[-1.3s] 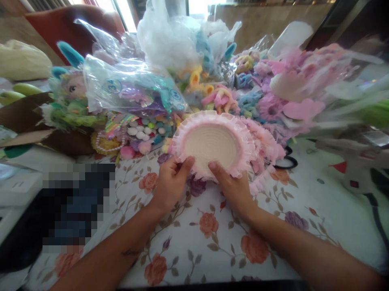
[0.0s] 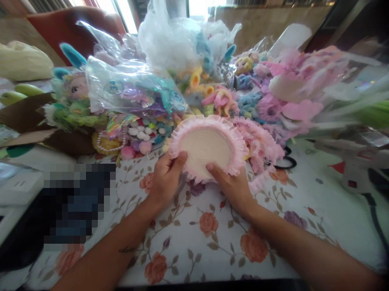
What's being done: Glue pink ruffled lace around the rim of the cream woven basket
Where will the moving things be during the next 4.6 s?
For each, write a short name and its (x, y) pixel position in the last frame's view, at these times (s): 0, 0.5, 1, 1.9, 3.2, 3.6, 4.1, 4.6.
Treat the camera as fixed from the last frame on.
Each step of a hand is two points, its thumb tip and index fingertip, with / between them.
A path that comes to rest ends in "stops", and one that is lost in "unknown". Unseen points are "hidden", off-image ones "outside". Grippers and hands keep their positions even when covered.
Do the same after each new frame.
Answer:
cream woven basket: (207, 149) (205, 151) (205, 150) (211, 145) (189, 131) (194, 134) (203, 140) (205, 142)
pink ruffled lace trim: (249, 158) (247, 158) (248, 157) (250, 157) (215, 167) (216, 168) (226, 165) (227, 167)
left hand: (186, 152)/(185, 161) (183, 150)/(178, 161) (180, 147)/(176, 160) (211, 171)/(213, 161) (189, 155)/(186, 158) (194, 157)/(192, 160) (204, 164)/(196, 165) (205, 164)/(198, 166)
right hand: (207, 161)/(214, 146) (207, 162)/(214, 146) (208, 161)/(213, 146) (221, 152)/(219, 153) (218, 175)/(215, 170) (216, 184)/(209, 168) (215, 167)/(216, 171) (219, 168)/(220, 172)

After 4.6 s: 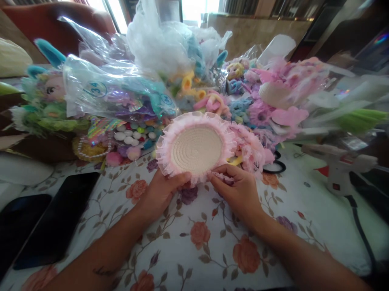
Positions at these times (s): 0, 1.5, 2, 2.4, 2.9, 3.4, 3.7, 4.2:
cream woven basket: (196, 148) hidden (180, 139) (178, 138) (177, 137) (179, 137) stops
pink ruffled lace trim: (219, 174) hidden (214, 191) (207, 189) (198, 186) (193, 189) stops
white hot glue gun: (340, 164) (340, 164) (342, 164) (363, 176) (246, 192) (236, 200) stops
right hand: (210, 174)/(212, 178) (279, 170)/(272, 171) (319, 178)/(334, 179) (334, 179)/(336, 189) (219, 210)/(218, 216) (217, 209)/(216, 226) (216, 209)/(225, 239) (218, 209)/(223, 234)

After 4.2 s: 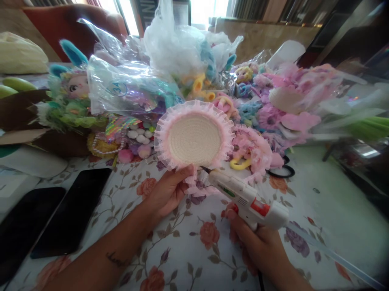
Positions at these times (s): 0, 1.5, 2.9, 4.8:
left hand: (198, 165)/(193, 169) (197, 165)/(192, 166) (196, 164)/(192, 165) (189, 164)/(191, 161)
right hand: (229, 209)/(233, 235) (228, 209)/(235, 233) (231, 205)/(242, 232) (232, 206)/(232, 214)

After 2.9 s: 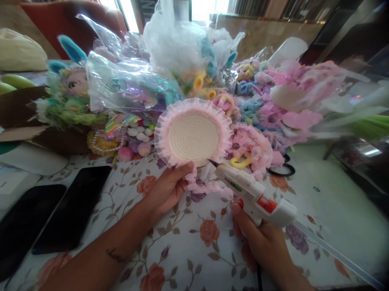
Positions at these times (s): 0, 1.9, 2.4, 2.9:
pink ruffled lace trim: (210, 187) (209, 184) (216, 186) (224, 187)
white hot glue gun: (255, 197) (250, 197) (366, 175) (363, 170)
right hand: (231, 202)/(242, 229) (232, 203)/(232, 212) (337, 179)/(333, 184) (346, 188)/(353, 199)

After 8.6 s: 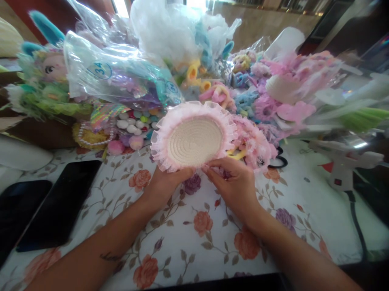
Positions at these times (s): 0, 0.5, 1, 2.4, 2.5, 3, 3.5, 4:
cream woven basket: (194, 140) (197, 141) (201, 142) (211, 144) (211, 144) (209, 145) (207, 145) (212, 141)
pink ruffled lace trim: (222, 164) (223, 164) (232, 161) (246, 157) (245, 157) (243, 158) (242, 159) (247, 157)
right hand: (206, 166)/(206, 168) (206, 166)/(209, 172) (205, 169)/(207, 155) (208, 168)/(211, 164) (208, 168)/(210, 161) (205, 170)/(206, 161) (202, 169)/(202, 165) (207, 166)/(206, 163)

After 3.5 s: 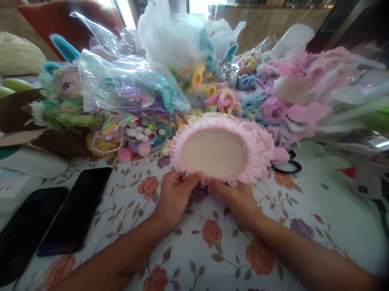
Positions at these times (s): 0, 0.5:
left hand: (203, 171)/(200, 184) (214, 174)/(210, 176)

